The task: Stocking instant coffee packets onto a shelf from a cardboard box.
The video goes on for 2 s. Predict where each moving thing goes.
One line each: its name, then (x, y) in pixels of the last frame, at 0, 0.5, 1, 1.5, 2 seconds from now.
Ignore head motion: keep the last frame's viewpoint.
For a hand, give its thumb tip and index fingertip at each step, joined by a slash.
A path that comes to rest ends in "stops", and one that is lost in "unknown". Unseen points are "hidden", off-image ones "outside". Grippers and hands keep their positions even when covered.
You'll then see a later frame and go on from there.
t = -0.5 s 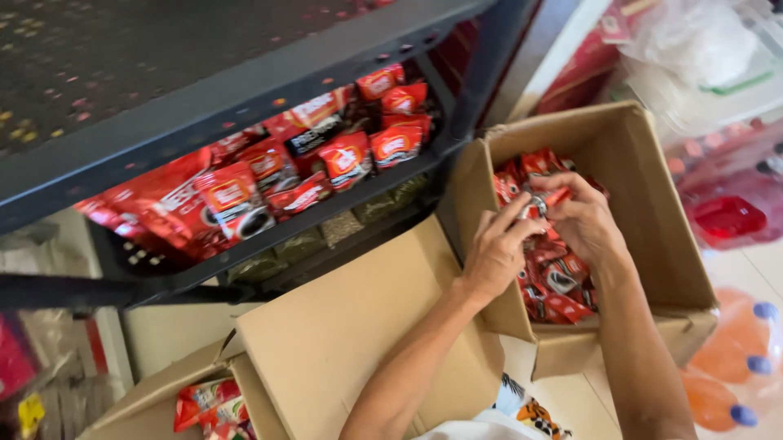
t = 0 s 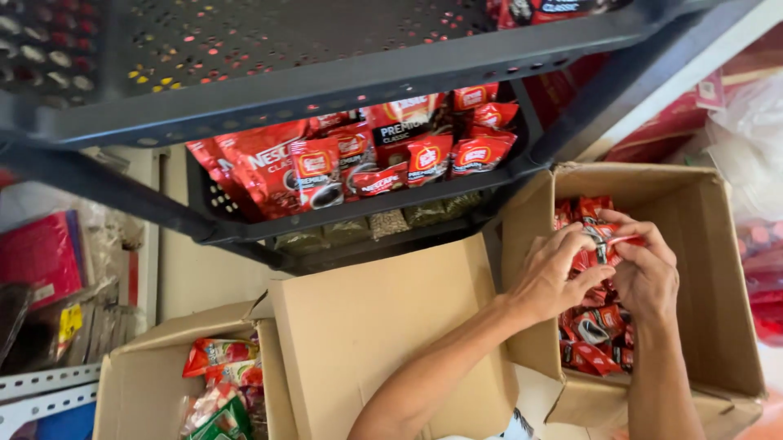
small red instant coffee packet: (603, 240) (599, 243) (590, 238) (591, 225) (597, 233)
left hand: (607, 278)/(590, 252) (601, 263)/(582, 241) (590, 268)/(576, 236) (572, 249)/(570, 227) (596, 258)/(572, 220)

